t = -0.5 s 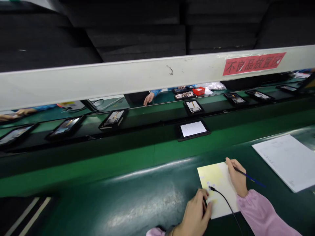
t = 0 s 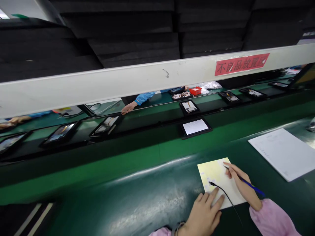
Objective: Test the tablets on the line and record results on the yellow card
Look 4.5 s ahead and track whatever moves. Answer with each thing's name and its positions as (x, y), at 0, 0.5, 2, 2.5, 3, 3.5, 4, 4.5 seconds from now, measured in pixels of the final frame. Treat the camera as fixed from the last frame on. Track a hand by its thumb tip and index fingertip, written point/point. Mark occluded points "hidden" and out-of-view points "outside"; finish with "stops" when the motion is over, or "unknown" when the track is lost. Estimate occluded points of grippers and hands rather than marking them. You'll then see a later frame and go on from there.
blue ballpoint pen: (245, 181) (229, 163) (236, 159) (242, 183) (244, 198) (243, 175) (226, 168) (220, 168)
left hand: (221, 215)/(224, 196) (220, 213)/(222, 195) (217, 207)/(221, 199) (247, 222)/(229, 196) (256, 228)/(246, 222) (226, 222)/(229, 205) (222, 215)/(223, 199) (222, 217)/(223, 201)
right hand: (228, 167)/(223, 164) (212, 155)/(220, 164) (219, 153)/(223, 163) (230, 180)/(236, 193) (234, 198)/(235, 208) (223, 161)/(227, 165) (206, 161)/(211, 169) (204, 165)/(211, 172)

